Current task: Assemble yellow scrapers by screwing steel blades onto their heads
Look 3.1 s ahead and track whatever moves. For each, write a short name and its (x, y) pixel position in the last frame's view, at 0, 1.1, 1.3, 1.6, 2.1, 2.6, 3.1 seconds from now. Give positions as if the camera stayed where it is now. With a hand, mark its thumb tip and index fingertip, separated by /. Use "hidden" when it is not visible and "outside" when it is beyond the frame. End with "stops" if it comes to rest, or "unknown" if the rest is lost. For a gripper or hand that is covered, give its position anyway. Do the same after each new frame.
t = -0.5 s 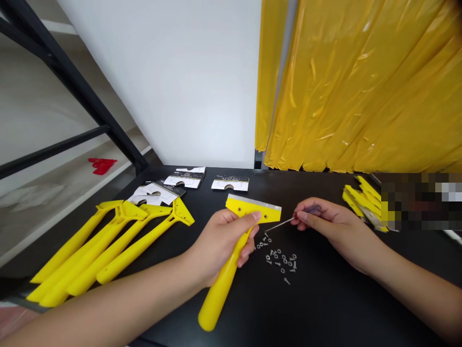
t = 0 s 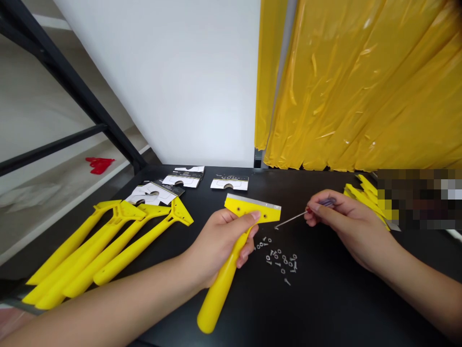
yellow scraper with steel blade: (238, 244) (237, 244) (237, 244) (237, 244) (238, 243) (238, 253) (243, 268)
small screwdriver: (307, 212) (311, 212) (310, 212) (314, 209) (316, 211) (330, 210) (322, 218)
left hand: (264, 211)/(252, 240) (263, 210)/(252, 239) (263, 211)/(251, 239) (262, 211)/(252, 239) (263, 210)/(252, 238) (262, 219)/(254, 241) (268, 233)/(263, 258)
right hand: (309, 203)/(309, 208) (310, 201)/(313, 209) (310, 202)/(313, 207) (311, 201)/(316, 203) (313, 202)/(318, 204) (335, 199)/(334, 199) (330, 206)/(326, 206)

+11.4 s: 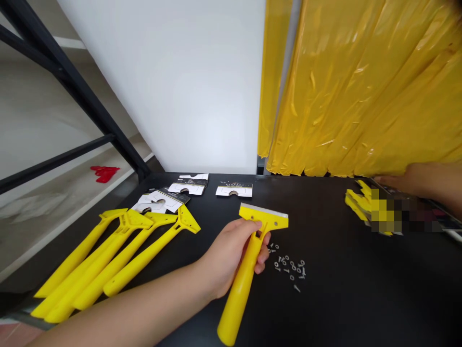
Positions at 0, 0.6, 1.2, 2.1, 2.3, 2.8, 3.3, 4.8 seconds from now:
yellow scraper with steel blade: (250, 256) (247, 245) (250, 242) (271, 263) (271, 262) (270, 262) (267, 258) (245, 244)
small screwdriver: hidden (334, 215) (328, 218) hidden hidden hidden hidden (298, 235)
left hand: (266, 221)/(267, 238) (264, 209)/(261, 213) (267, 212)/(264, 215) (295, 243)/(288, 245) (293, 242)/(285, 237) (292, 243)/(294, 218) (289, 236)/(281, 225) (263, 208)/(254, 217)
right hand: (374, 165)/(391, 171) (293, 244)/(286, 252) (285, 245)/(282, 250) (296, 224)/(283, 233) (297, 222)/(280, 231) (300, 221)/(278, 232) (297, 227)/(277, 227) (293, 231)/(295, 240)

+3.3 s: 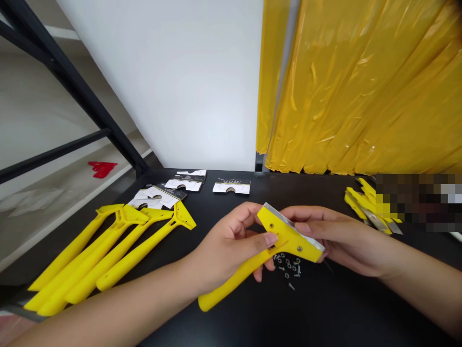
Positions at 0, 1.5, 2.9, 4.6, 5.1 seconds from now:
yellow scraper with steel blade: (260, 257) (238, 242) (239, 242) (255, 257) (253, 256)
small screwdriver: hidden (293, 234) (300, 235) hidden (322, 231)
small steel screw: hidden (267, 243) (276, 244) hidden (271, 222)
left hand: (282, 235)/(275, 223) (258, 206)/(249, 215) (259, 204)/(246, 215) (278, 229)/(267, 234) (277, 227)/(263, 231)
right hand: (292, 226)/(272, 226) (287, 230)/(289, 239) (293, 228)/(297, 240) unknown

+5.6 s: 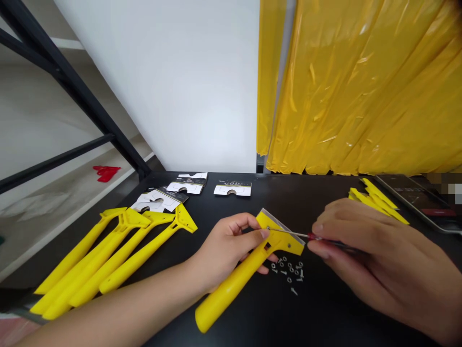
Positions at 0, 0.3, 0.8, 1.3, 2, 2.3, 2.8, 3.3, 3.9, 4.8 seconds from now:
yellow scraper with steel blade: (252, 260) (243, 252) (239, 248) stops
small screwdriver: (315, 238) (298, 229) (293, 226) (290, 223) (288, 225) (289, 222) (293, 219) (291, 224) stops
small steel screw: (268, 227) (258, 216) (254, 212) (251, 208) hidden hidden hidden hidden hidden hidden
left hand: (277, 231)/(263, 235) (268, 220)/(256, 225) (263, 214)/(251, 218) (258, 211)/(247, 216) stops
right hand: (311, 241)/(310, 246) (301, 231)/(308, 241) (300, 230)/(312, 245) (297, 228)/(299, 232) (300, 227)/(298, 237) (297, 228)/(298, 230) (295, 222)/(294, 213) (298, 231)/(299, 232) (297, 227)/(295, 230) (297, 229)/(309, 244)

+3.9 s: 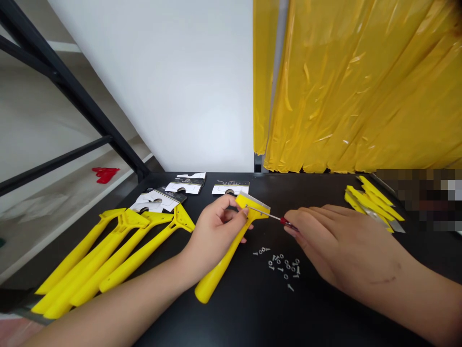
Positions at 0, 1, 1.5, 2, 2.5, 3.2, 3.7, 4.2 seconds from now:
small screwdriver: (284, 221) (286, 223) (299, 276) (293, 248) (289, 224) (284, 221) (283, 220) (280, 219)
left hand: (254, 210)/(243, 214) (255, 211)/(246, 215) (250, 221)/(238, 224) (249, 214)/(243, 223) (247, 211)/(240, 218) (248, 210)/(239, 216) stops
right hand: (291, 224)/(289, 228) (291, 226)/(302, 241) (305, 274)/(305, 300) unknown

